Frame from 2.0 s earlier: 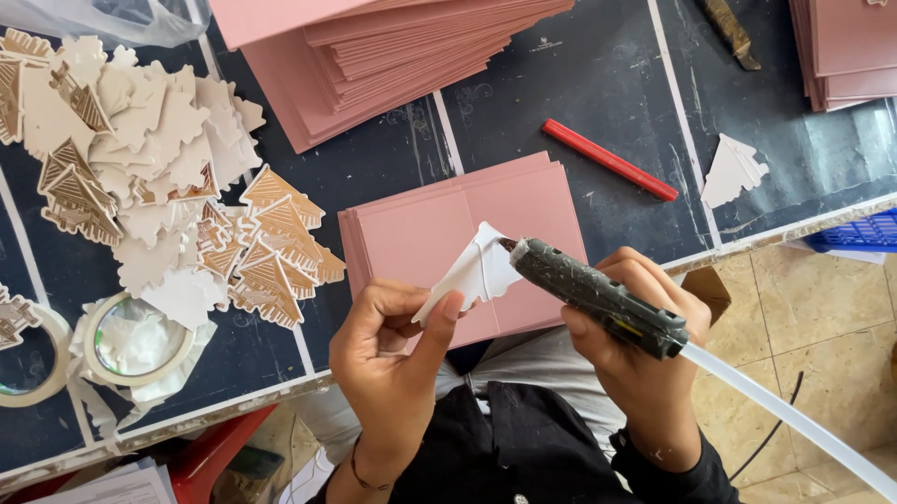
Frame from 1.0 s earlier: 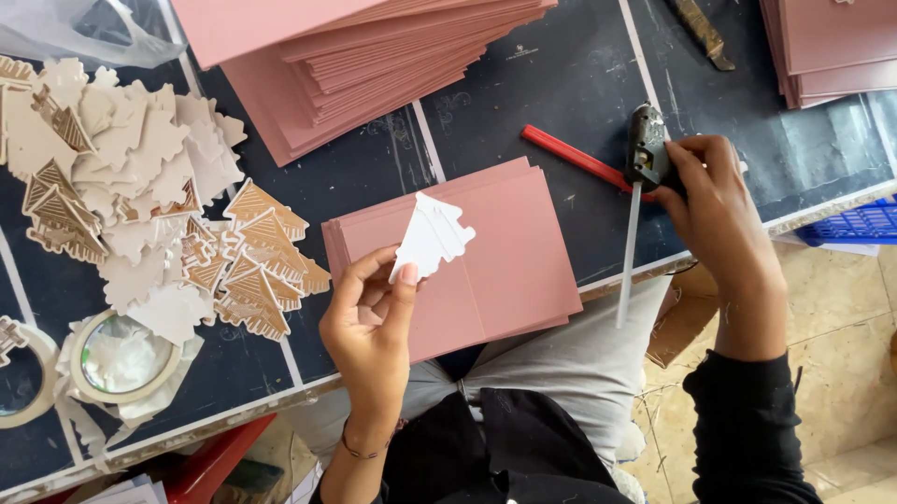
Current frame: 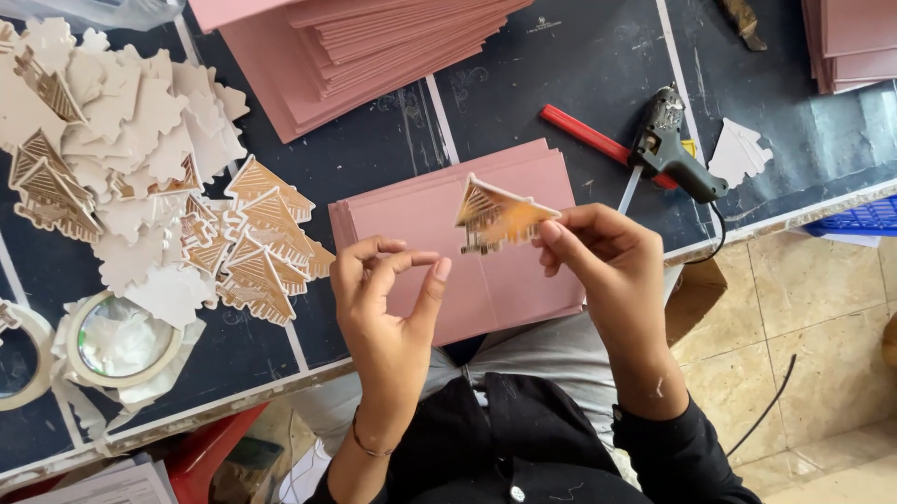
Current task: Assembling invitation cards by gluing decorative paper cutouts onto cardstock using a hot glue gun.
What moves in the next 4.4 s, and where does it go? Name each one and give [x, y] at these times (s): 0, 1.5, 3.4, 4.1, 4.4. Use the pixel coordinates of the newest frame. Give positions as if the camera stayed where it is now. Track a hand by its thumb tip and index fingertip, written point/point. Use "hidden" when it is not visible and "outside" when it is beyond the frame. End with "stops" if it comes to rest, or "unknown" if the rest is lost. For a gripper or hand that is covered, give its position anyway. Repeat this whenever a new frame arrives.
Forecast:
black hot glue gun: [664, 141] [664, 141] hidden hidden [647, 147]
gold and white house cutout: [502, 217] [478, 259] hidden [465, 261] [465, 261]
pink folded invitation card: [238, 10] [238, 10] [238, 10] [238, 10] outside
left hand: [444, 259]/[431, 263] [458, 280]/[440, 297] [565, 241]/[497, 128] [516, 207]/[475, 65] outside
right hand: [540, 229]/[540, 233] [514, 256]/[524, 252] unknown

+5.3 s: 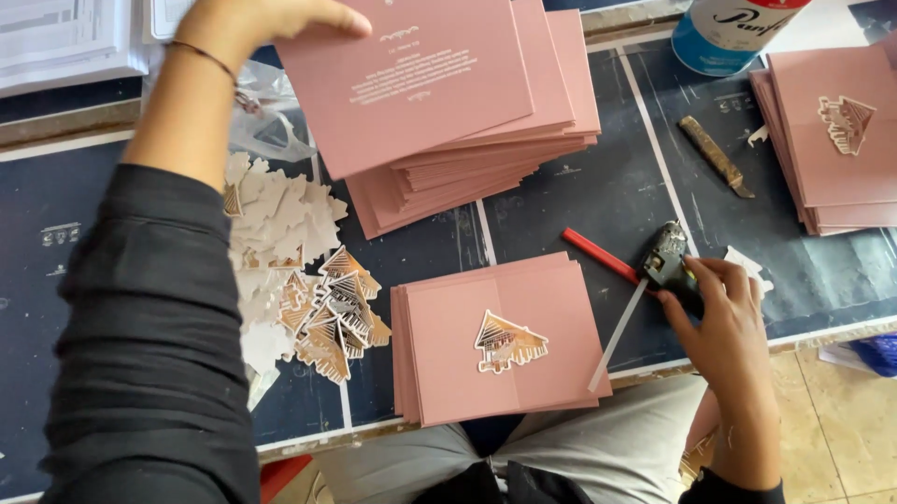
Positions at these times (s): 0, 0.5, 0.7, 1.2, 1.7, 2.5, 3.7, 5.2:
black hot glue gun: [669, 263] [730, 262] [790, 301] [748, 349] [719, 358] [579, 401] [591, 392] hidden
gold and white house cutout: [326, 354] [326, 354] [326, 354] [326, 354] [334, 356] [497, 366] [496, 357] [483, 301]
pink folded invitation card: [406, 81] [477, 162] [511, 330] [500, 341] stops
left hand: [380, 48]/[313, 20] [410, 150]/[370, 171] [494, 374]/[486, 393] [349, 375]/[308, 350] [332, 382]/[332, 389] [471, 383]/[467, 380] [473, 375]/[464, 370] [450, 350]/[448, 345]
right hand: [665, 298]/[688, 263] [727, 295]/[734, 273] [790, 316]/[789, 284] [761, 377]/[739, 332] [732, 405]/[690, 364] [555, 411]/[575, 405] [565, 391]/[591, 403] unknown

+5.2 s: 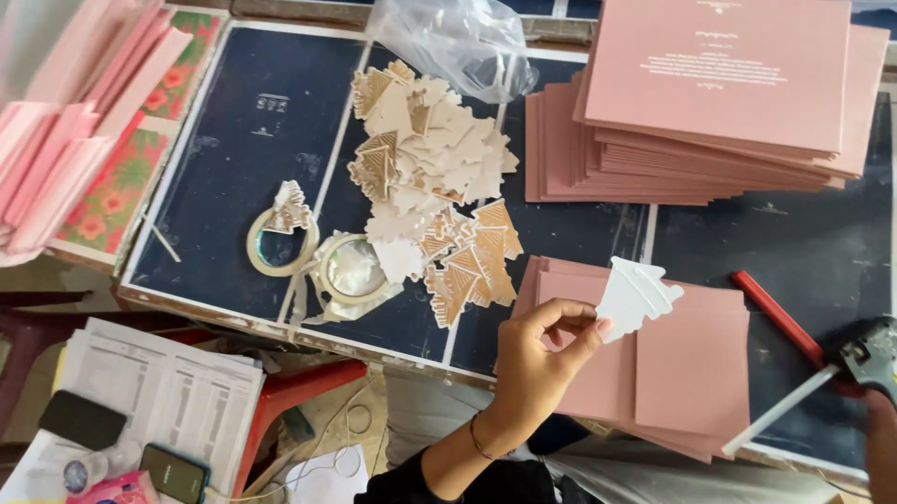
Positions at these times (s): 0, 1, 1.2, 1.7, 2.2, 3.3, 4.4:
gold and white house cutout: [635, 295] [750, 317] [725, 315] [719, 318] [732, 320] [671, 334] [667, 332]
pink folded invitation card: [642, 357] [642, 357] [630, 337] [631, 342] [642, 340] [636, 333] [636, 333]
left hand: [609, 325]/[602, 321] [635, 326]/[629, 284] [633, 306]/[624, 267] [637, 294]/[623, 275] [629, 230]/[611, 261] [609, 357]/[590, 362] [600, 363]/[580, 366]

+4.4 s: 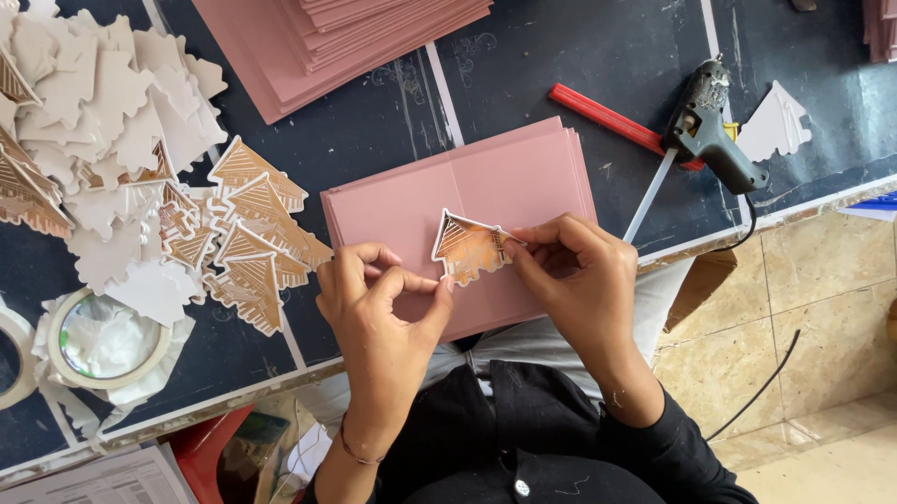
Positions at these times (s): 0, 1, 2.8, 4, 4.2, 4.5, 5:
black hot glue gun: [704, 122] [704, 122] [759, 148] [633, 340] [587, 395] [611, 376] [592, 374]
gold and white house cutout: [469, 248] [472, 250] [452, 313] hidden hidden hidden hidden
gold and white house cutout: [248, 293] [248, 293] hidden [336, 291] [448, 295] [477, 307] [470, 286]
pink folded invitation card: hidden hidden outside [477, 262] stops
left hand: [447, 282]/[427, 298] [444, 284]/[417, 297] [375, 47]/[396, 81] [278, 331]/[282, 324] [402, 332]/[400, 317] [439, 340]/[439, 326] [425, 327]/[421, 312]
right hand: [511, 247]/[520, 237] [504, 242]/[526, 241] [719, 183]/[760, 154] [617, 353]/[608, 314] [551, 395]/[563, 354] [568, 368]/[585, 341] [553, 359]/[584, 350]

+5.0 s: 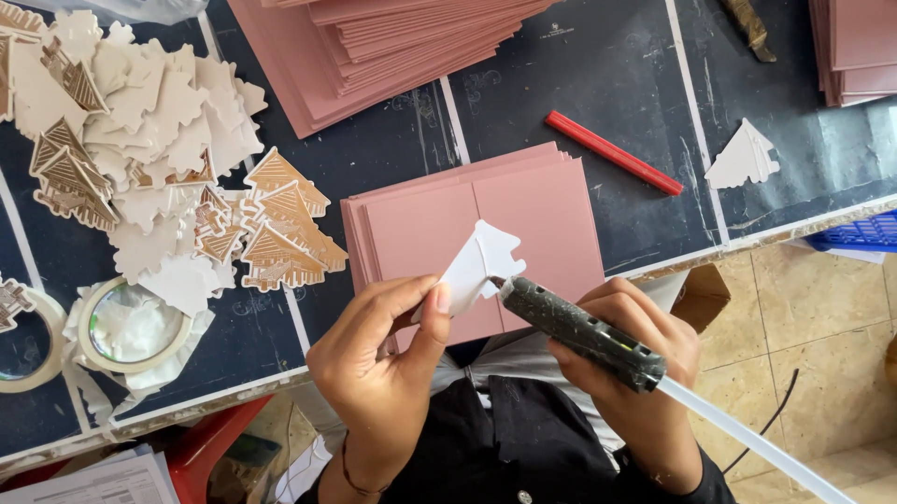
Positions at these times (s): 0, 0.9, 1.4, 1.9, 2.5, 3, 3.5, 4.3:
black hot glue gun: [582, 333] [594, 304] [672, 192] [687, 152] stops
gold and white house cutout: [476, 267] [475, 255] [454, 233] [439, 225] [453, 217] [494, 234] [489, 251] [528, 230]
left hand: [438, 293]/[434, 284] [435, 281]/[430, 268] [414, 254]/[413, 243] [419, 256]/[409, 251] [456, 266]/[454, 259] [455, 270]/[444, 265] [466, 277]/[451, 282] [465, 186]/[447, 194]
right hand: [548, 332]/[576, 329] [559, 310]/[593, 314] [669, 236]/[687, 190] [696, 183]/[711, 138] [476, 281]/[479, 268] [545, 238]/[545, 225] [523, 252]/[532, 242] [570, 234]/[571, 227]

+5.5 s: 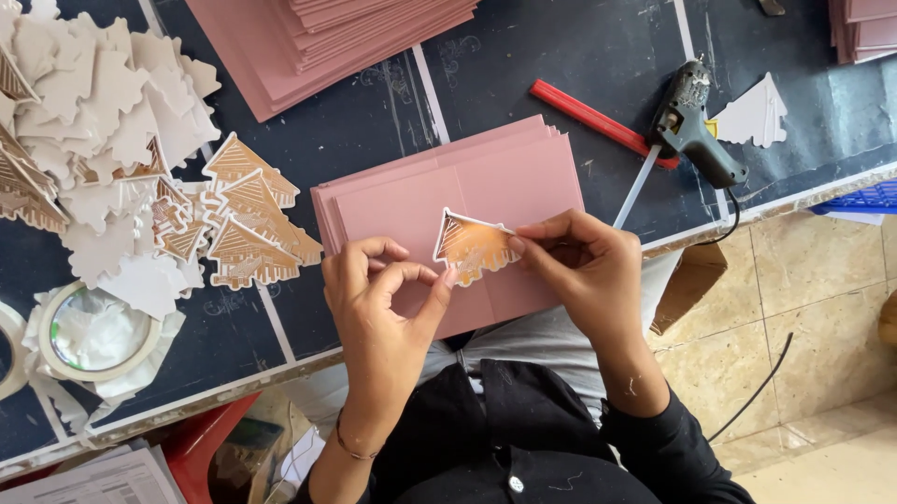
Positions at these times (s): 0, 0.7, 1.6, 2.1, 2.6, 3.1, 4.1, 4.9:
left hand: [456, 268]/[432, 289] [456, 269]/[432, 292] [457, 269]/[433, 291] [455, 270]/[431, 290] [456, 270]/[431, 289] [448, 241]/[387, 187] outside outside
right hand: [509, 244]/[523, 230] [510, 247]/[521, 240] [513, 247]/[521, 241] [510, 247]/[523, 241] [510, 245]/[522, 242] [525, 233]/[551, 212] [693, 165]/[721, 109] [686, 163]/[716, 118]

